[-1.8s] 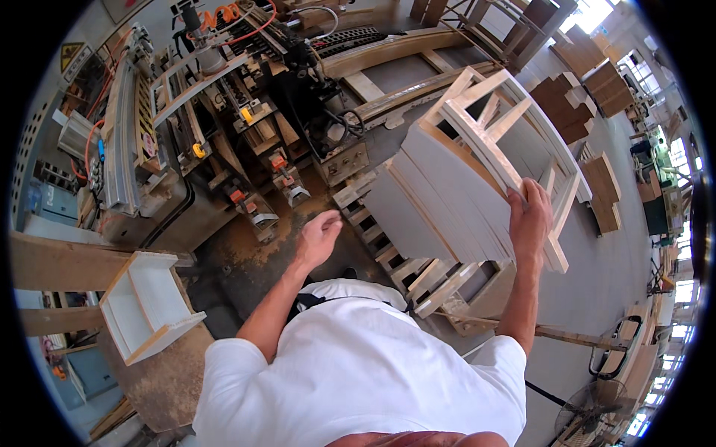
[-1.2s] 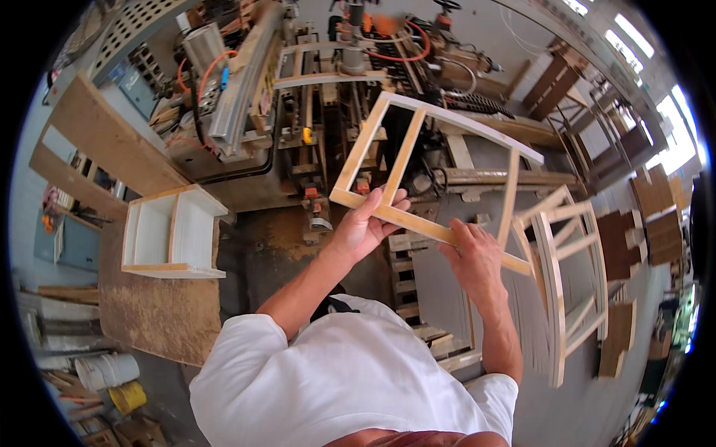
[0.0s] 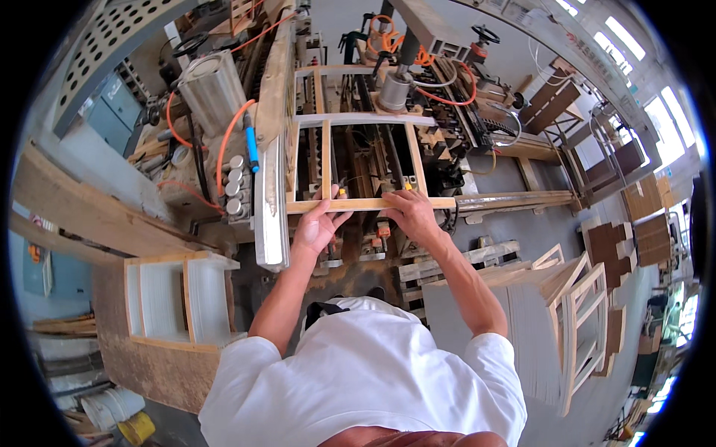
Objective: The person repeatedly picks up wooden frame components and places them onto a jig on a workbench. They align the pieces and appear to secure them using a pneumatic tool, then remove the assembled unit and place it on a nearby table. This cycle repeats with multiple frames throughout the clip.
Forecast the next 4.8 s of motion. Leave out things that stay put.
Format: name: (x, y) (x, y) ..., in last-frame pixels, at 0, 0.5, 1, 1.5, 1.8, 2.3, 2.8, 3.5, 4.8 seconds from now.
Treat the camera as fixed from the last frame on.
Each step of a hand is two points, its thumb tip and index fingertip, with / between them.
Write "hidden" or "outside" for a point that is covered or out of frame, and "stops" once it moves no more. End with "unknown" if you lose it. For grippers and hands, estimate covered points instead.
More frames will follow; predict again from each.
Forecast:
wooden frame with white edges: (352, 92) (352, 92) (352, 92) (331, 105) (349, 146) (357, 224) (345, 272) (335, 310) (189, 375)
wooden frame with white edges: (364, 163) (357, 123) (338, 94) (335, 90) (332, 96) stops
left hand: (327, 200)/(330, 185) (324, 170)/(333, 165) (360, 162)/(365, 158) (328, 123)/(340, 119) (345, 161)/(349, 160) (359, 274)/(368, 265) (340, 319)/(343, 311) (331, 318)/(332, 320) (188, 423)/(186, 413)
right hand: (387, 212)/(387, 197) (378, 164)/(376, 153) (368, 116)/(367, 114) (360, 119)/(357, 115) (357, 118)/(353, 115) (360, 121)/(356, 118) (358, 120)/(355, 117) (355, 117)/(350, 112) (337, 107)/(341, 93)

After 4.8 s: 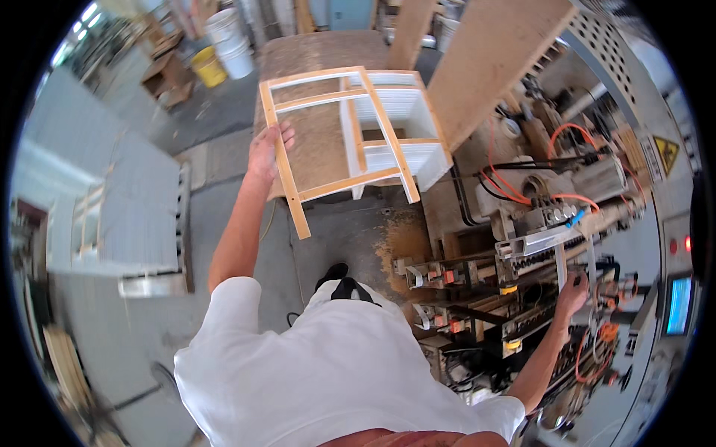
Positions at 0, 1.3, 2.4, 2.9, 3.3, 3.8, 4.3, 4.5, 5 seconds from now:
wooden frame with white edges: (336, 136) (399, 123) stops
wooden frame with white edges: outside outside (466, 428) (513, 344) (522, 313) (530, 302) (543, 291) (565, 280) (573, 270)
left hand: (274, 125)/(283, 124) (396, 142)/(403, 133) (467, 412)/(464, 418) (497, 317)/(500, 324) (504, 289)/(508, 294) (507, 281)/(512, 284) (523, 273)/(525, 278) (536, 272)/(534, 279) (547, 284)/(541, 291)
right hand: (574, 272)/(583, 273) (413, 405)/(424, 406) (428, 432)/(444, 436) (470, 371)/(484, 371) (488, 342)/(501, 341) (499, 331)/(512, 329) (518, 323)/(528, 320) (544, 311)/(550, 305) (562, 295)/(563, 293)

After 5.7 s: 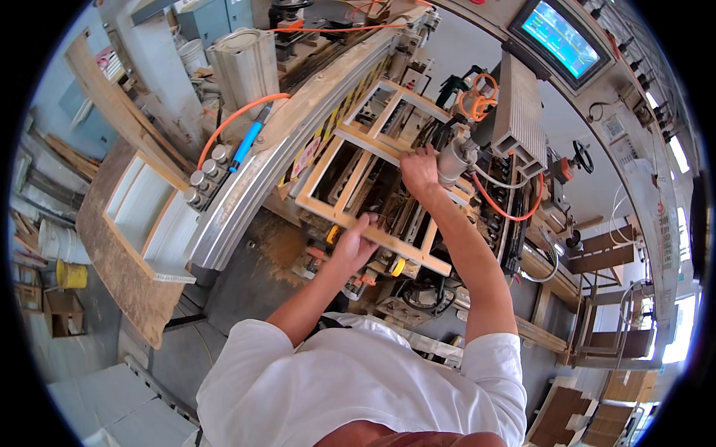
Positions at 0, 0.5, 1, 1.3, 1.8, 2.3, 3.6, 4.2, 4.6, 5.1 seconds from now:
wooden frame with white edges: (377, 198) (334, 280) (283, 332) (273, 312) (267, 311) (227, 298) (144, 213) stops
left hand: (363, 216)/(373, 217) (315, 327)/(327, 323) (271, 335)/(277, 336) (276, 317)/(280, 317) (283, 324)/(285, 322) (257, 349)/(257, 340) (129, 229)/(115, 227) (305, 375)/(310, 366) (338, 413)/(346, 404) outside
right hand: (409, 167)/(410, 162) (408, 165)/(408, 158) (408, 163)/(404, 151) (405, 162)/(402, 145) (408, 162)/(404, 142) (408, 157)/(406, 142) (314, 334)/(322, 326) outside outside outside

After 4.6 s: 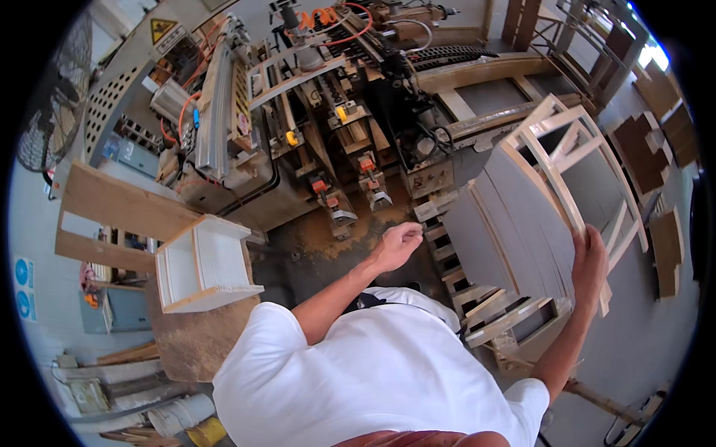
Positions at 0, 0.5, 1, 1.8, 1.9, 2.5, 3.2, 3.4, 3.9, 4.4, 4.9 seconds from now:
wooden frame with white edges: (289, 69) (289, 69) (289, 69) (289, 69) (289, 69) (289, 69) (289, 69) (289, 69) (277, 87) (296, 121) (307, 176)
wooden frame with white edges: (582, 190) (493, 135) (351, 136) (294, 116) (294, 115) (292, 108) (270, 74) (269, 73) (271, 72) stops
left hand: (418, 238)/(419, 230) (441, 178)/(462, 171) (321, 172)/(330, 161) (288, 150)/(293, 141) (288, 149)/(293, 140) (288, 139)/(291, 134) (278, 115)/(286, 111) (286, 107)/(295, 105) (278, 104)/(289, 100) (311, 146)/(319, 141) (321, 220)/(333, 215)
right hand: (580, 234)/(586, 229) (507, 203)/(518, 190) (389, 196)/(380, 176) (328, 147)/(322, 135) (329, 145)/(322, 134) (330, 132)/(323, 122) (300, 83)/(296, 81) stops

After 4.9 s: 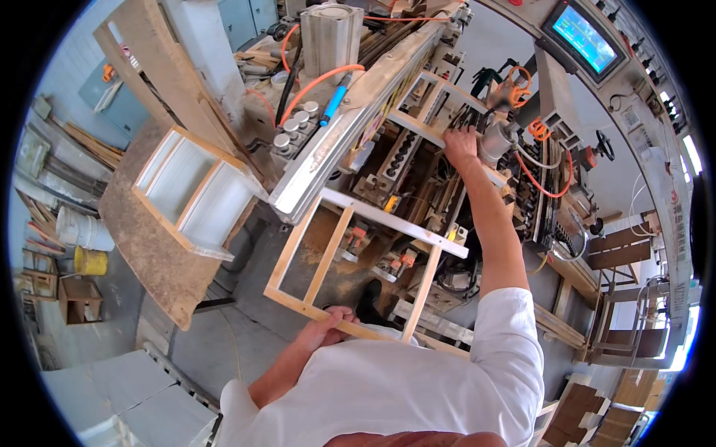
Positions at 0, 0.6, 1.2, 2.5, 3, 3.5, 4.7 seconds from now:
wooden frame with white edges: (367, 272) (309, 304) (279, 285) (191, 180) (181, 186) (193, 192) (185, 182)
wooden frame with white edges: outside outside outside outside outside outside (493, 354)
left hand: (336, 311)/(348, 310) (308, 307)/(313, 308) (316, 311)/(316, 306) (158, 197)/(156, 198) (206, 198)/(198, 180) (207, 188)/(198, 170) (455, 355)/(465, 350)
right hand: (451, 146)/(451, 137) (450, 141)/(447, 129) (449, 145)/(449, 120) (365, 278)/(370, 268) (179, 352)/(167, 330) outside (441, 397)/(459, 390)

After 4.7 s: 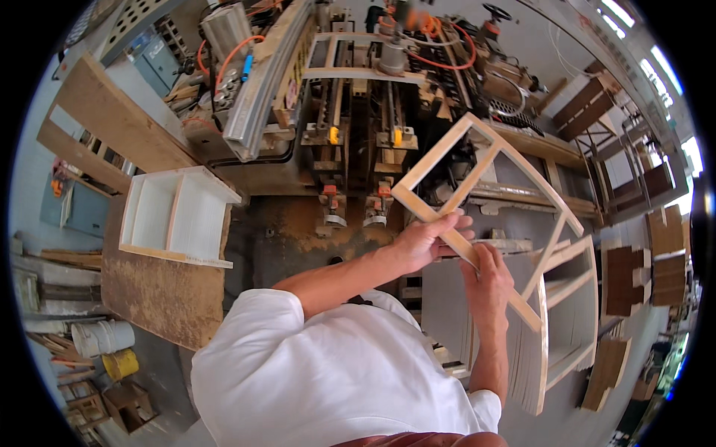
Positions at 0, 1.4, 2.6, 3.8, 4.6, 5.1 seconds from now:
wooden frame with white edges: (358, 56) (358, 56) (358, 56) (358, 56) (339, 68) (346, 81)
wooden frame with white edges: (492, 207) (348, 98) (348, 84) (346, 47) stops
left hand: (451, 212)/(461, 211) (322, 138)/(330, 131) (326, 115)/(333, 112) (352, 106)/(361, 110) (346, 87)/(354, 85) (356, 105)/(360, 104)
right hand: (467, 265)/(479, 248) (372, 155)/(371, 141) (373, 136)/(366, 121) (369, 76)/(368, 74) stops

